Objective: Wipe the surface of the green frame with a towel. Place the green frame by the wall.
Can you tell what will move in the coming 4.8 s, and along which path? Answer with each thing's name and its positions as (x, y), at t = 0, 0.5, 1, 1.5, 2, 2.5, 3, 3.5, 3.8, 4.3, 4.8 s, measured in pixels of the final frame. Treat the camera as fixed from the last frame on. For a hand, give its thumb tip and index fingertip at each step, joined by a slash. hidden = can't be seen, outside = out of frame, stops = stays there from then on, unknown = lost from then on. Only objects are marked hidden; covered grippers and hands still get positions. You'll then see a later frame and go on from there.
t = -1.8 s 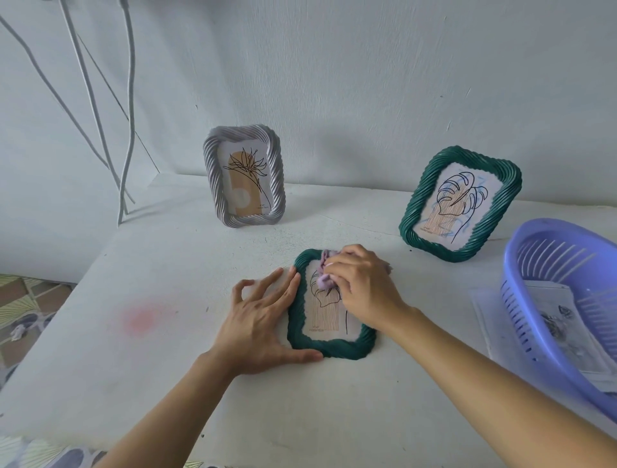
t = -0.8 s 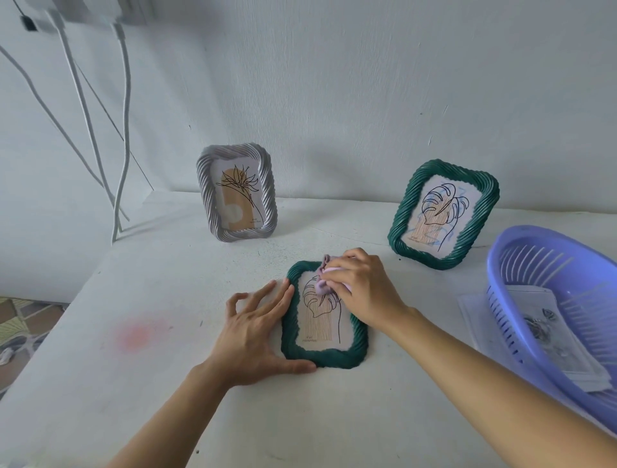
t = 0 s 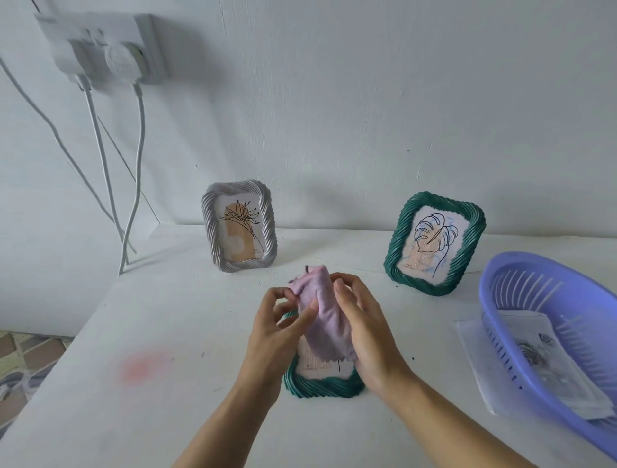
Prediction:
purple towel: (324, 314) (288, 324) (191, 330) (181, 338) (185, 329) (169, 334) stops
green picture frame: (323, 362) (323, 362) (323, 362) (323, 362) (323, 362) (321, 345) (324, 307) (334, 250) (327, 210) (326, 197) (327, 216)
left hand: (317, 305)/(302, 303) (268, 296)/(282, 283) (177, 295)/(184, 300) (167, 319)/(150, 309) (185, 330)/(193, 308) (290, 326)/(277, 308) (283, 298)/(287, 275) (293, 247)/(300, 217) (292, 214)/(295, 187) (296, 205)/(296, 178) (298, 222)/(296, 202)
right hand: (332, 283)/(320, 282) (309, 290)/(305, 302) (335, 317)/(338, 298) (336, 315)/(335, 307) (337, 318)/(336, 305) (349, 309)/(355, 308) (359, 291)/(361, 272) (362, 241)/(366, 213) (357, 211)/(360, 183) (352, 203)/(358, 180) (353, 221)/(359, 204)

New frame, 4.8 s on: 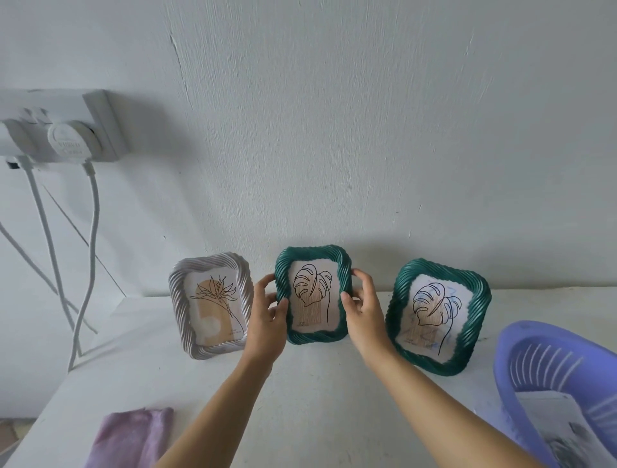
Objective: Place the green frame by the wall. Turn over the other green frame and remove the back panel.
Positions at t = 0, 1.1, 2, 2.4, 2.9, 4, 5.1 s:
green picture frame with blue marks: (439, 316) (439, 316) (399, 343) (314, 437) (329, 442) (275, 443) (306, 456)
brown back panel: hidden hidden hidden hidden hidden (274, 441) (306, 458)
leaf print paper: (437, 317) (437, 317) (398, 343) (313, 437) (325, 439) hidden hidden
left hand: (280, 298)/(278, 275) (399, 300)/(400, 278) (357, 312)/(360, 285) (261, 425)/(264, 396) (276, 428)/(276, 400) (242, 426)/(251, 394) (274, 437)/(267, 411)
right hand: (343, 292)/(348, 272) (494, 300)/(504, 280) (454, 303)/(444, 285) (350, 397)/(337, 381) (347, 439)/(333, 401) outside/(266, 431) (330, 424)/(329, 398)

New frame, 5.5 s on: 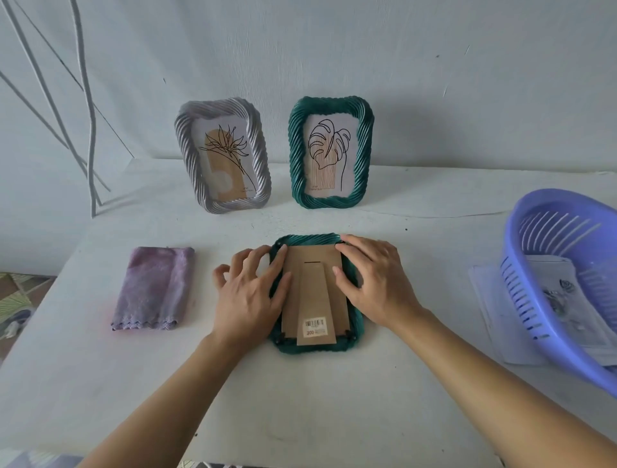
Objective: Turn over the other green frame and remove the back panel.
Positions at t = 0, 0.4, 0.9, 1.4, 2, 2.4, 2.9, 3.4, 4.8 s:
green picture frame with blue marks: (315, 293) (316, 292) (315, 295) (316, 297) (316, 296) (315, 296) (314, 298) (320, 296) (327, 305)
brown back panel: (314, 292) (315, 292) (314, 291) (314, 293) (314, 293) (314, 293) (314, 293) (320, 292) (293, 276)
left hand: (284, 272)/(280, 248) (286, 269)/(284, 240) (278, 272)/(278, 248) (282, 329)/(280, 291) (281, 328)/(280, 291) (272, 325)/(280, 293) (275, 320)/(279, 292) (322, 283)/(312, 270) (298, 250)/(294, 235)
right hand: (338, 267)/(339, 248) (339, 264)/(339, 242) (339, 273)/(342, 238) (345, 320)/(345, 293) (348, 322)/(344, 297) (356, 317)/(345, 300) (354, 305)/(343, 288) (355, 282)/(349, 266) (353, 283)/(345, 261)

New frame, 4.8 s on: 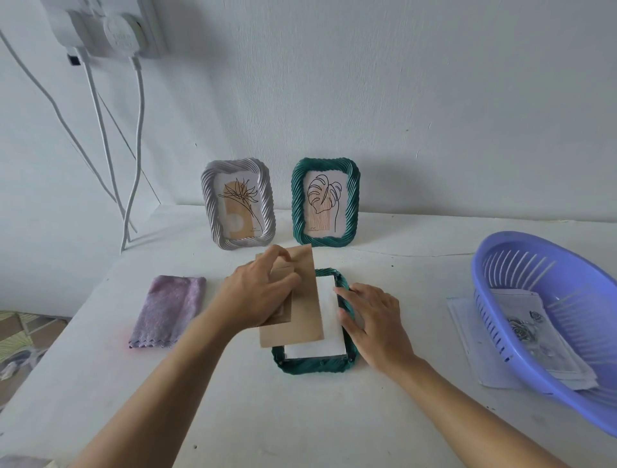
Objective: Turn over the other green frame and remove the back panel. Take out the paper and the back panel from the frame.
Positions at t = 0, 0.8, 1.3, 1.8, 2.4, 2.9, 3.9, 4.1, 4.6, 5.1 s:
brown back panel: (290, 297) (243, 322) (238, 319) stops
leaf print paper: (329, 323) (329, 323) (329, 323) (315, 311) (319, 302) (380, 277) (532, 318) (539, 335) stops
purple plastic basket: (551, 324) (551, 324) (551, 324) (551, 324) (551, 324) (551, 324) (610, 323) (609, 322) (593, 327) (579, 334)
left hand: (295, 273)/(293, 262) (258, 316)/(250, 296) (294, 306)/(283, 295) (302, 321)/(292, 303) (304, 318)/(298, 280) (332, 285)/(336, 254) (461, 319)/(457, 292) (467, 329)/(464, 301) (483, 338)/(465, 310) (448, 311)/(459, 291)
right hand: (343, 308)/(337, 290) (340, 312)/(340, 294) (340, 312)/(341, 296) (324, 316)/(338, 297) (330, 308)/(342, 310) (402, 271)/(403, 269) (542, 290)/(537, 266) (541, 292)/(536, 268) (510, 302)/(510, 274) (488, 320)/(491, 291)

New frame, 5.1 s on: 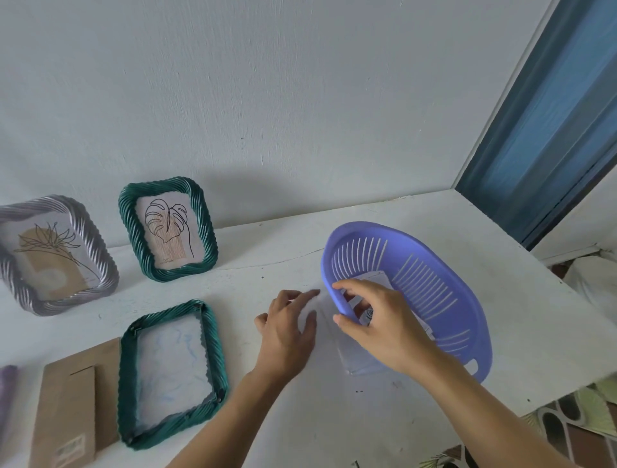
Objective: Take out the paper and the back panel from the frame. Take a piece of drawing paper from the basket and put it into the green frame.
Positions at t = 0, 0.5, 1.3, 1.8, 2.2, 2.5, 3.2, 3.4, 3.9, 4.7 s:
rose drawing paper: (376, 294) (376, 294) (382, 310) (377, 284) (317, 282) (202, 307) (161, 368) (168, 372) (170, 369) (172, 365)
left hand: (312, 311)/(318, 289) (345, 292)/(328, 256) (346, 290)/(325, 254) (352, 293)/(331, 260) (304, 268)/(311, 255) (203, 283)/(214, 278) (151, 370)/(139, 342) (155, 376)/(147, 344) (150, 372)/(154, 341) (153, 365)/(155, 329)
right hand: (335, 314)/(334, 285) (389, 294)/(398, 285) (388, 303)/(400, 288) (385, 264)/(386, 267) (319, 256)/(316, 257) (217, 293)/(203, 292) (191, 347)/(183, 328) (195, 348)/(188, 329) (198, 345)/(194, 331) (203, 342)/(193, 326)

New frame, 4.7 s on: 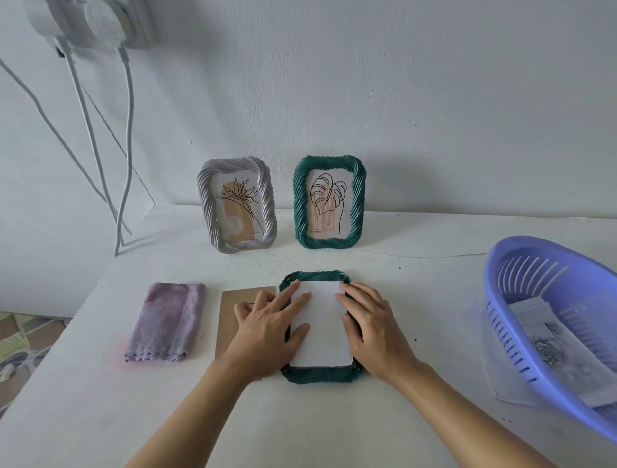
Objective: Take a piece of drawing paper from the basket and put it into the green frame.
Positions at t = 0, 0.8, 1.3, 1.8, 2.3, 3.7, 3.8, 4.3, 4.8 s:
brown back panel: (239, 323) (239, 323) (245, 328) (240, 328) (272, 324) (318, 323) stops
left hand: (307, 320)/(308, 288) (295, 312)/(299, 290) (253, 335)/(253, 316) (244, 321)/(253, 306) (268, 311)/(287, 290) (330, 302)/(326, 312) stops
right hand: (347, 313)/(337, 296) (341, 335)/(337, 302) (343, 335)/(339, 302) (341, 335)/(337, 303) (340, 337)/(338, 303) (353, 327)/(344, 298) stops

